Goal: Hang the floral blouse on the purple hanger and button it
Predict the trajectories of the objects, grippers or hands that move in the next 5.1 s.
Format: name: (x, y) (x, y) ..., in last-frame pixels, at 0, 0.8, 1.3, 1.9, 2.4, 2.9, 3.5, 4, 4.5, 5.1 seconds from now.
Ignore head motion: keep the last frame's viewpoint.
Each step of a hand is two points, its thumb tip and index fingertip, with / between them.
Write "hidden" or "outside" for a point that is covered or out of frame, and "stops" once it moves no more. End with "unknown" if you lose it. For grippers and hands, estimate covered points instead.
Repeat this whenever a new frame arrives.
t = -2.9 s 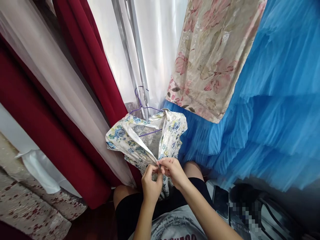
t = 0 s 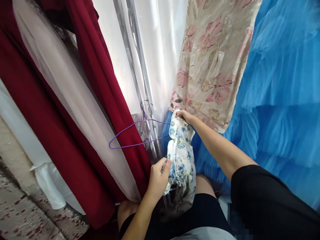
white and blue floral blouse: (181, 160) (152, 157) (160, 157) (139, 209) (155, 213) (161, 156) (160, 162) (159, 159) (160, 154) (159, 152)
purple wire hanger: (145, 131) (145, 131) (151, 121) (113, 208) (154, 193) (165, 119) (156, 125) (154, 128) stops
left hand: (172, 163)/(169, 172) (114, 133)/(115, 131) (121, 132)/(116, 138) (119, 152)/(129, 163) (191, 161)/(187, 149) unknown
right hand: (172, 117)/(173, 117) (163, 122)/(163, 125) (180, 113)/(178, 117) outside/(154, 223) (178, 186)/(176, 168) (190, 136)/(190, 128) (163, 165)/(152, 149) (168, 180)/(174, 186) (172, 183)/(176, 190) (155, 127)/(158, 134)

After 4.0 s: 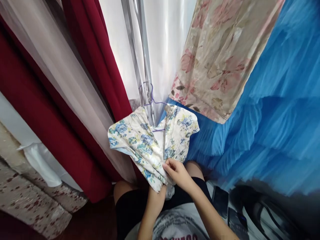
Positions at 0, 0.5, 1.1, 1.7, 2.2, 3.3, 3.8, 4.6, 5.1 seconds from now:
white and blue floral blouse: (155, 147) (156, 142) (156, 140) (157, 142) (158, 149) (183, 190) (178, 189) (152, 149) (155, 151)
left hand: (166, 184)/(163, 172) (165, 172)/(164, 170) (167, 178)/(171, 175) (153, 119)/(155, 121) unknown
right hand: (163, 166)/(168, 172) (166, 169)/(170, 176) (153, 113)/(156, 120) (156, 123)/(160, 128) (162, 147)/(165, 152) unknown

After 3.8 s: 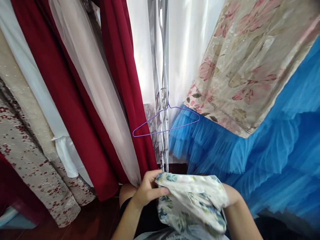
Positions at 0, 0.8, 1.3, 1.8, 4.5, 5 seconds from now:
white and blue floral blouse: (191, 202) (164, 154) (167, 157) (165, 159) hidden hidden
left hand: (168, 193)/(166, 185) (134, 127)/(136, 125) (131, 132)/(133, 130) (144, 121)/(146, 120) unknown

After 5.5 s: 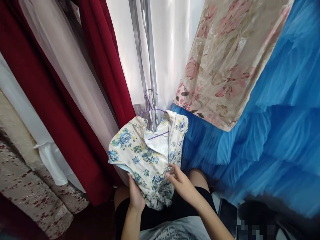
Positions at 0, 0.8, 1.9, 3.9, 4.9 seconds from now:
white and blue floral blouse: (150, 159) (148, 161) (156, 153) (189, 190) (157, 162)
left hand: (134, 172)/(142, 164) (136, 177)/(130, 172) (156, 153)/(156, 147) (182, 199)/(182, 184) (129, 154)/(130, 157)
right hand: (168, 175)/(167, 168) (166, 174)/(169, 179) (158, 125)/(160, 130) (191, 166)/(192, 170) (165, 116)/(166, 116)

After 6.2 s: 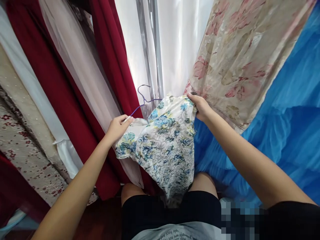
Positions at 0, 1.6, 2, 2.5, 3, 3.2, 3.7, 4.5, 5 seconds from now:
white and blue floral blouse: (165, 147) (165, 158) (157, 149) (164, 154) (163, 157) (162, 156) (167, 146) (164, 149) (169, 152)
purple wire hanger: (149, 109) (175, 121) (160, 112) (164, 120) stops
left hand: (134, 119)/(132, 125) (144, 139)/(156, 137) (154, 174)/(153, 170) (162, 191)/(161, 186) (167, 199)/(166, 191) (165, 197)/(164, 190) (173, 177)/(170, 172) (172, 174)/(174, 174) (166, 117)/(167, 120)
right hand: (185, 95)/(185, 100) (186, 137)/(191, 118) (175, 127)/(178, 106) (168, 190)/(161, 175) (172, 165)/(174, 170) (174, 167)/(177, 173) (175, 175)/(178, 182) (170, 120)/(169, 124) (169, 126)/(173, 131)

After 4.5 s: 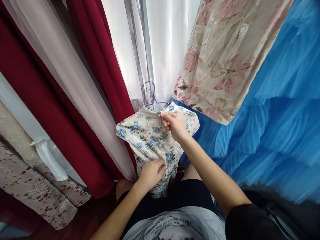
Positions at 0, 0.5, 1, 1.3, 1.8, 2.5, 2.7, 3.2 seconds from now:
white and blue floral blouse: (156, 143) (162, 146) (164, 143) (172, 146) (182, 164) (171, 184) (170, 174) (150, 146)
left hand: (165, 167)/(168, 166) (158, 110)/(159, 114) (120, 135)/(120, 139) (145, 146)/(146, 147) (180, 149)/(183, 152) (158, 188)/(151, 192) (138, 173)/(142, 176) (127, 126)/(129, 127)
right hand: (161, 114)/(161, 118) (161, 120)/(164, 125) (161, 143)/(164, 147) (189, 148)/(187, 151) (181, 156)/(176, 157) (189, 171)/(187, 168) (185, 157)/(189, 158) (169, 121)/(172, 122)

